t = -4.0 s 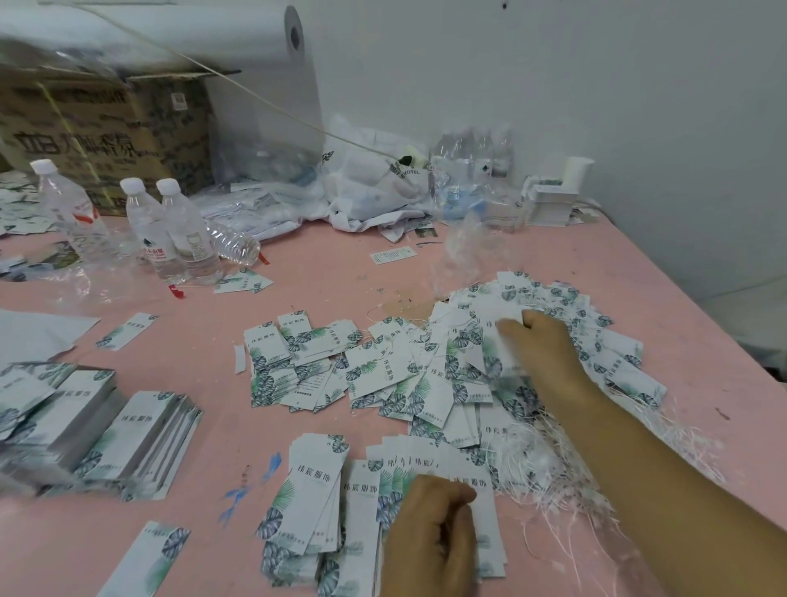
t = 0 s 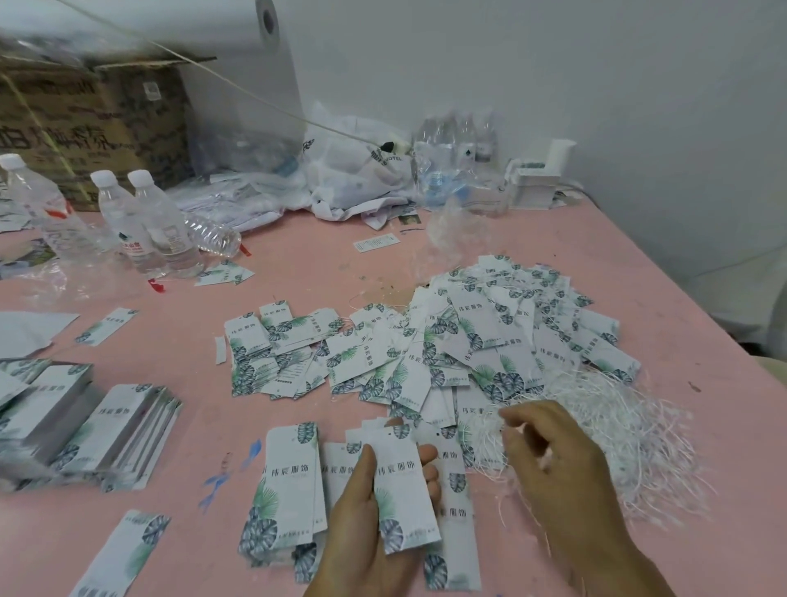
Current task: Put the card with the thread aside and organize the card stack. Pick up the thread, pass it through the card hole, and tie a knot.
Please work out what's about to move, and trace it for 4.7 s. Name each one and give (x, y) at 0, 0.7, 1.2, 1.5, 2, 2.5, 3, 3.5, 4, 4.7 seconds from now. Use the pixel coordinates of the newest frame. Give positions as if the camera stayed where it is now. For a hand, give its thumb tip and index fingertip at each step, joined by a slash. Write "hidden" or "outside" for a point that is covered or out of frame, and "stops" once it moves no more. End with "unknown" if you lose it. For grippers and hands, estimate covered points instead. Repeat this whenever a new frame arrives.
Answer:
white leaf-print card: hidden (409, 512) (429, 532) (426, 533) (407, 525) (402, 521) (403, 525) (419, 534) (418, 529) (404, 514)
translucent printed tag: hidden (409, 512) (429, 532) (426, 533) (407, 525) (402, 521) (403, 525) (419, 534) (418, 529) (431, 522)
white thread: hidden (517, 436) (440, 466) (436, 473) (446, 441) (476, 449) (401, 454) (423, 464) (453, 478) (440, 467)

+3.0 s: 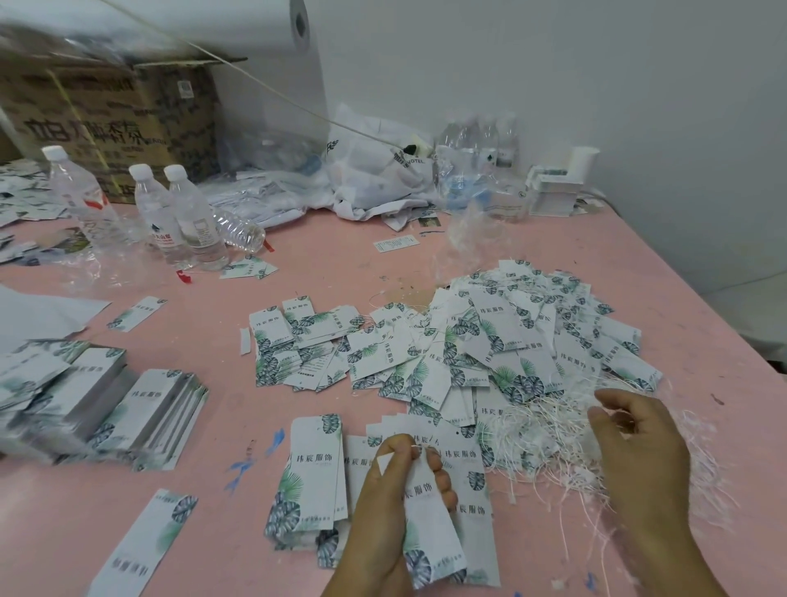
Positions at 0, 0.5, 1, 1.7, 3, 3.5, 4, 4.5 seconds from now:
white leaf-print card: (425, 517) (440, 527) (439, 523) (426, 507) (422, 501) (428, 499) (414, 494) (428, 498)
translucent printed tag: (425, 517) (440, 527) (439, 523) (453, 516) (465, 525) (474, 535) (466, 519) (470, 531)
white thread: (424, 448) (446, 459) (475, 474) (462, 463) (457, 455) (452, 465) (471, 454) (446, 461)
left hand: (416, 442)/(418, 460) (443, 458)/(447, 471) (433, 474)/(459, 456) (452, 475)/(443, 438) (450, 477)/(444, 446) (465, 481)/(446, 451) (439, 462)/(428, 442) (454, 464)/(435, 445)
right hand: (592, 406)/(591, 391) (446, 474)/(440, 450) (479, 454)/(479, 462) (456, 468)/(466, 465) (458, 467)/(462, 477) (454, 471)/(459, 483) (523, 431)/(518, 425) (437, 467)/(437, 466)

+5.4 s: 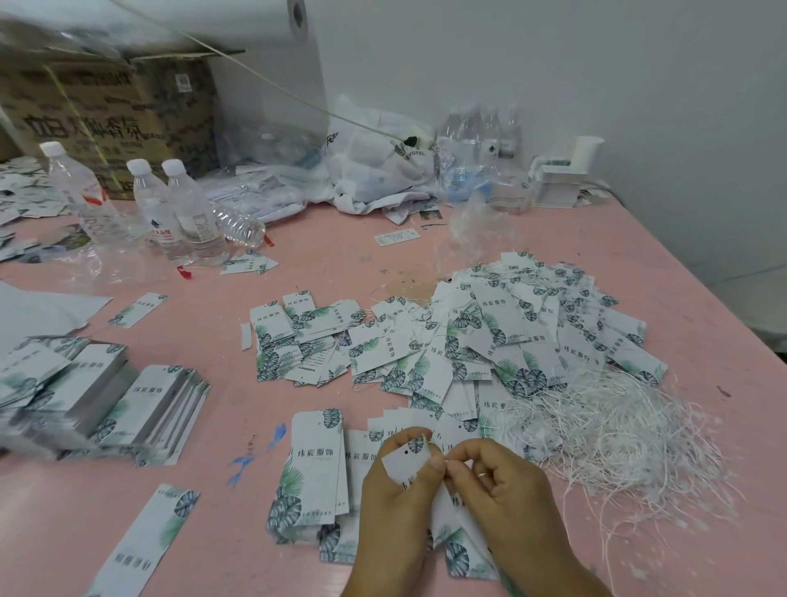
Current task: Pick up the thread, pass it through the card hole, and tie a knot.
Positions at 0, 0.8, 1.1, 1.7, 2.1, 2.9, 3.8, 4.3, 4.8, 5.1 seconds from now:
white leaf-print card: (427, 490) (457, 513) (459, 510) (463, 494) (462, 491) (444, 464) (464, 503) (474, 503) (467, 506) (466, 509)
translucent printed tag: (476, 529) (472, 523) (468, 516) (489, 534) (502, 550) (467, 472) (484, 503) (486, 506) (475, 506) (473, 511)
white thread: (445, 460) (452, 457) (456, 452) (451, 456) (453, 457) (472, 440) (476, 458) (462, 461) stops
left hand: (445, 461)/(430, 437) (453, 454)/(471, 451) (438, 462)/(461, 451) (450, 474)/(463, 466) (464, 474)/(453, 459) (397, 438)/(403, 434) (452, 467)/(451, 448) (458, 473)/(460, 471) (465, 479)/(466, 483) (453, 463)/(453, 472)
right hand: (447, 466)/(446, 461) (450, 467)/(452, 471) (456, 465)/(462, 458) (454, 464)/(457, 462) (455, 467)/(460, 472) (561, 435)/(535, 421) (496, 440)/(488, 429) (461, 466)/(463, 454) (463, 468)/(460, 451) (456, 472)/(456, 460)

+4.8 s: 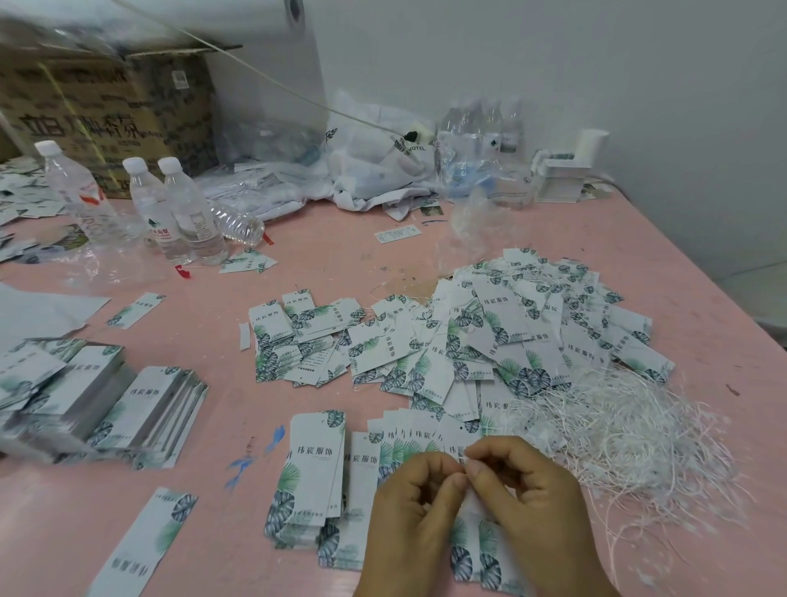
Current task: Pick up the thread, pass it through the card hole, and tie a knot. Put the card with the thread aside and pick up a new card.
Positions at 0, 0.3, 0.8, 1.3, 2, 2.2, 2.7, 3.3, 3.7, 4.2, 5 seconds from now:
white leaf-print card: (469, 511) (467, 514) (467, 513) (467, 513) (472, 516) (473, 517) (474, 500) (488, 520) (491, 480) (480, 478) (515, 341)
translucent printed tag: (477, 511) (475, 516) (474, 516) (475, 515) (478, 517) (479, 519) (478, 503) (493, 524) (491, 480) (480, 478) (515, 341)
white thread: (465, 468) (459, 466) (457, 464) (458, 463) (458, 468) (460, 472) (456, 473) (422, 459) (459, 475) (450, 475) hidden
white leaf-print card: hidden hidden hidden hidden hidden hidden hidden hidden hidden (504, 568) (498, 532)
left hand: (466, 483)/(467, 488) (454, 467)/(454, 476) (454, 470)/(457, 475) (454, 470)/(460, 474) (474, 484)/(465, 486) (475, 489)/(462, 488) (465, 475)/(453, 484) (409, 462)/(399, 445) (469, 474)/(464, 480) (451, 475)/(459, 478) (481, 518)/(483, 480)
right hand: (464, 471)/(461, 454) (457, 475)/(457, 464) (458, 474)/(455, 460) (458, 469)/(455, 453) (460, 475)/(451, 465) (462, 479)/(456, 469) (477, 484)/(458, 432) (452, 516)/(443, 471) (470, 470)/(457, 438) (464, 465)/(455, 436) (495, 349)/(490, 344)

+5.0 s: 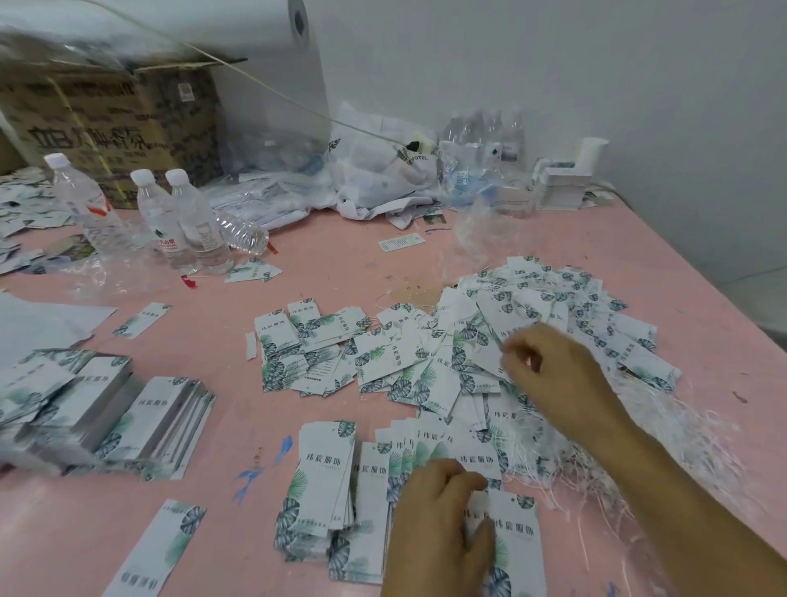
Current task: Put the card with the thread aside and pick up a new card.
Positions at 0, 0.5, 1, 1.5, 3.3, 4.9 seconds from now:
white leaf-print card: (523, 351) (539, 364) stops
translucent printed tag: (523, 351) (539, 364) stops
white leaf-print card: (509, 544) (497, 542) (452, 488) (440, 498) (428, 525) hidden
translucent printed tag: (509, 544) (497, 542) (451, 488) (439, 497) (428, 524) hidden
white thread: hidden hidden (569, 441) (546, 489) (424, 466) hidden
left hand: (492, 529)/(494, 491) (453, 507)/(470, 483) (462, 482)/(464, 440) (450, 477)/(444, 448) (422, 451)/(429, 461) unknown
right hand: (503, 359)/(498, 354) (499, 533)/(500, 501) (567, 443)/(562, 435) (549, 495)/(553, 512) (551, 512)/(527, 520) unknown

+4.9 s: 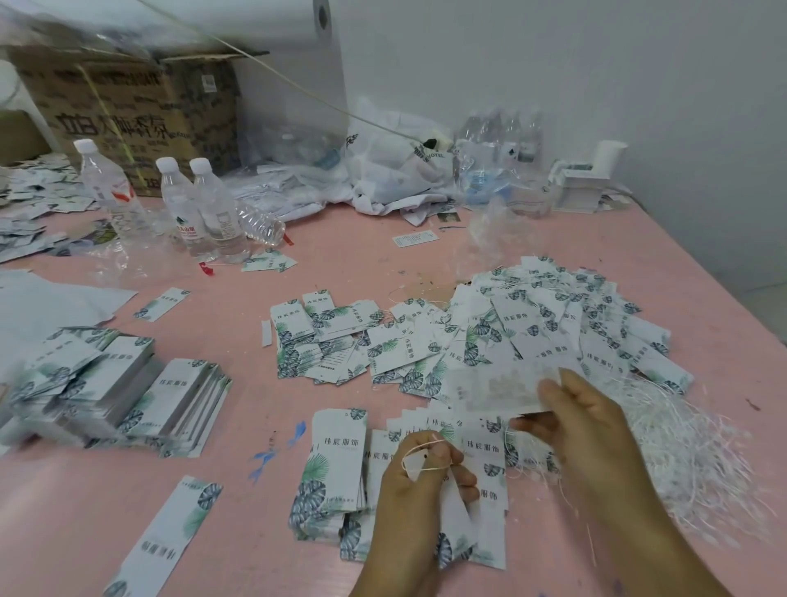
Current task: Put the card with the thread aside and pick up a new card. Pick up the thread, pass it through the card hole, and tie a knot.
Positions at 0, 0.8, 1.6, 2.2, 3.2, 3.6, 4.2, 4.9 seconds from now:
white leaf-print card: hidden (473, 500) (444, 489) (429, 488) (461, 530) (466, 529) (477, 528) (467, 519)
translucent printed tag: hidden (535, 518) (534, 418) (453, 474) (462, 530) (466, 529) (477, 528) (467, 519)
white thread: hidden (451, 465) (447, 433) hidden (471, 457) (481, 445) (492, 445) (523, 433)

